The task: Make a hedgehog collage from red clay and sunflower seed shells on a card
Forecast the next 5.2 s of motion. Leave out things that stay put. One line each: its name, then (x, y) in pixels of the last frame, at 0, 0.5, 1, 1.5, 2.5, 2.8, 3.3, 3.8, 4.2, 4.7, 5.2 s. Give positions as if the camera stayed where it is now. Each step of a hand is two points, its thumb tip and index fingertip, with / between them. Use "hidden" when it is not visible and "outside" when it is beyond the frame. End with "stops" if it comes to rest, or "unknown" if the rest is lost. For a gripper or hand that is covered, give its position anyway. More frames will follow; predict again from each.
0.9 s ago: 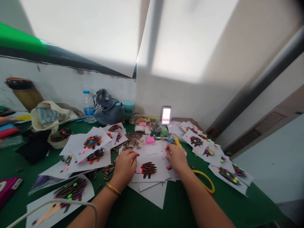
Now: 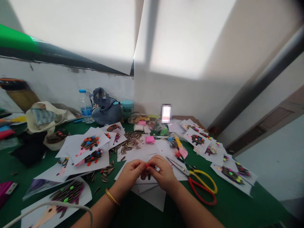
red clay lump: (146, 166) (147, 164) (147, 166) (146, 167) (146, 160) (145, 160) (146, 160) (146, 162) (145, 158) (135, 154) (137, 153)
left hand: (147, 162)/(147, 173) (148, 164)/(147, 165) (148, 165)/(148, 170) (148, 167)/(144, 172) (146, 160)/(146, 156) (146, 159)/(149, 160) (147, 162)/(147, 160) (148, 162)/(148, 162) (145, 159)/(144, 157) (136, 155)/(137, 153) (140, 157)/(141, 155)
right hand: (147, 167)/(146, 169) (147, 167)/(145, 166) (147, 168)/(146, 168) (149, 168)/(148, 168) (148, 163)/(145, 160) (148, 163)/(146, 157) (150, 160)/(149, 157) (148, 165)/(147, 166) (151, 159)/(148, 157) (157, 155)/(156, 157) (152, 159)/(152, 161)

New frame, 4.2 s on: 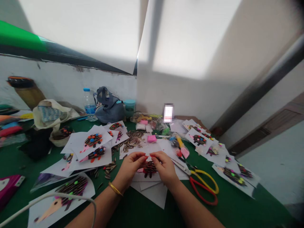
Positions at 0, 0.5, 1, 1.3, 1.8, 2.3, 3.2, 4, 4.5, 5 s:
red clay lump: (147, 156) (137, 152) (139, 151) (138, 151) (137, 152) stops
left hand: (147, 157)/(145, 155) (138, 153)/(139, 151) (142, 155)/(143, 153) (128, 148)/(144, 146) (121, 150)/(140, 145) (125, 150)/(143, 148) (125, 150)/(143, 148) (126, 149)/(144, 149) (122, 149)/(140, 146) (124, 149)/(141, 147)
right hand: (153, 157)/(150, 155) (159, 154)/(158, 155) (154, 157)/(154, 159) (139, 171)/(133, 161) (131, 205)/(130, 165) (131, 205)/(132, 165) (123, 212)/(128, 171) (127, 200)/(132, 169) (121, 209)/(124, 173) (122, 200)/(129, 166)

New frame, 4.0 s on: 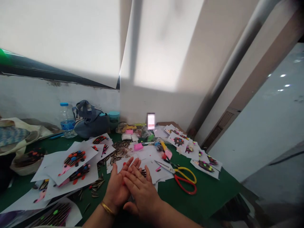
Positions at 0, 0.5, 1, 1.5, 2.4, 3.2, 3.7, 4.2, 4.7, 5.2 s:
small red clay piece: hidden hidden hidden hidden (121, 179) (131, 178) (140, 174) (137, 176) (137, 178) (137, 178)
left hand: (114, 162)/(132, 158) (111, 162)/(128, 156) (112, 162)/(130, 157) (111, 162)/(128, 156) (111, 161)/(127, 155) (127, 164)/(133, 161) (144, 171)/(143, 177) (140, 178)/(140, 180) (139, 178)/(138, 185) (138, 177)/(139, 186)
right hand: (121, 212)/(123, 180) (115, 223)/(116, 185) (116, 213)/(120, 177) (113, 222)/(115, 182) (148, 143)/(149, 132) (131, 181)/(129, 179) (139, 176)/(139, 177) (136, 180)/(134, 177) (139, 181)/(136, 180) (138, 182)/(135, 180)

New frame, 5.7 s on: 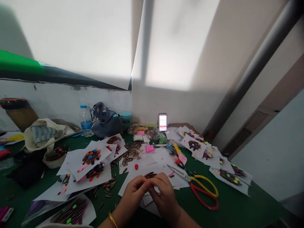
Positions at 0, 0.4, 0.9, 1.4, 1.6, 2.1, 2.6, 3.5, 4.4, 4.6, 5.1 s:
small red clay piece: (149, 182) (149, 181) (149, 181) (149, 181) (149, 181) (145, 179) (143, 173) (146, 178) (147, 178) (147, 178) (150, 177)
left hand: (151, 182)/(150, 189) (151, 181)/(150, 189) (151, 180)/(150, 190) (151, 180)/(151, 188) (151, 181)/(152, 188) (146, 176)/(147, 184) (143, 172)/(144, 176) (143, 183)/(146, 181) (144, 186)/(148, 181) (144, 184)/(148, 182) (144, 183)/(148, 183)
right hand: (150, 186)/(147, 183) (150, 187)/(147, 183) (150, 186)/(147, 183) (151, 186)/(147, 181) (152, 185)/(147, 182) (158, 179)/(155, 177) (170, 158)/(171, 156) (152, 177)/(150, 178) (151, 177)/(149, 177) (151, 176)/(149, 176) (185, 157)/(185, 156)

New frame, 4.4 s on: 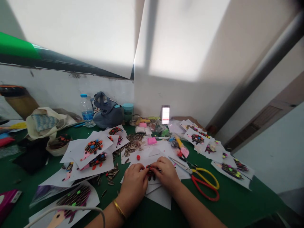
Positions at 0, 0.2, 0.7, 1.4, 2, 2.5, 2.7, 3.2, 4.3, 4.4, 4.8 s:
pink clay in plastic wrapper: (185, 152) (185, 152) (186, 151) (150, 168) (155, 171) (155, 170) (156, 173) (156, 168) (155, 170) stops
left hand: (145, 176)/(149, 171) (145, 174)/(149, 172) (146, 174)/(149, 173) (145, 165)/(144, 164) (146, 168)/(147, 168) (147, 167)/(144, 164) (150, 169)/(146, 166) (145, 168)/(145, 169) (148, 171)/(148, 173) stops
right hand: (152, 168)/(150, 167) (152, 167)/(151, 167) (186, 150)/(186, 149) (151, 171)/(146, 166) (150, 175)/(149, 166) (148, 179)/(151, 161) (149, 176)/(148, 169) (153, 170)/(153, 164) (153, 172)/(152, 169) (153, 170)/(154, 168) (152, 170)/(154, 169)

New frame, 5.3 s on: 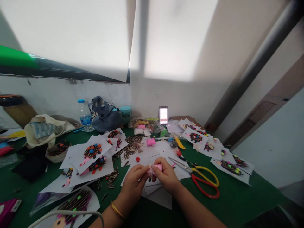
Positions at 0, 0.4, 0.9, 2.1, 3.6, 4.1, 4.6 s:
pink clay in plastic wrapper: (156, 168) (159, 166) (156, 169) (167, 151) stops
small pink clay piece: hidden (142, 168) (149, 173) (144, 167) (148, 170) stops
left hand: (149, 174)/(153, 169) (146, 169)/(146, 168) (150, 174)/(148, 176) (146, 166)/(146, 160) (150, 169)/(150, 176) stops
right hand: (153, 167)/(155, 168) (156, 164)/(157, 165) (152, 168)/(154, 168) (146, 172)/(142, 169) (148, 173)/(146, 169) (149, 172)/(146, 173) (150, 172)/(148, 172)

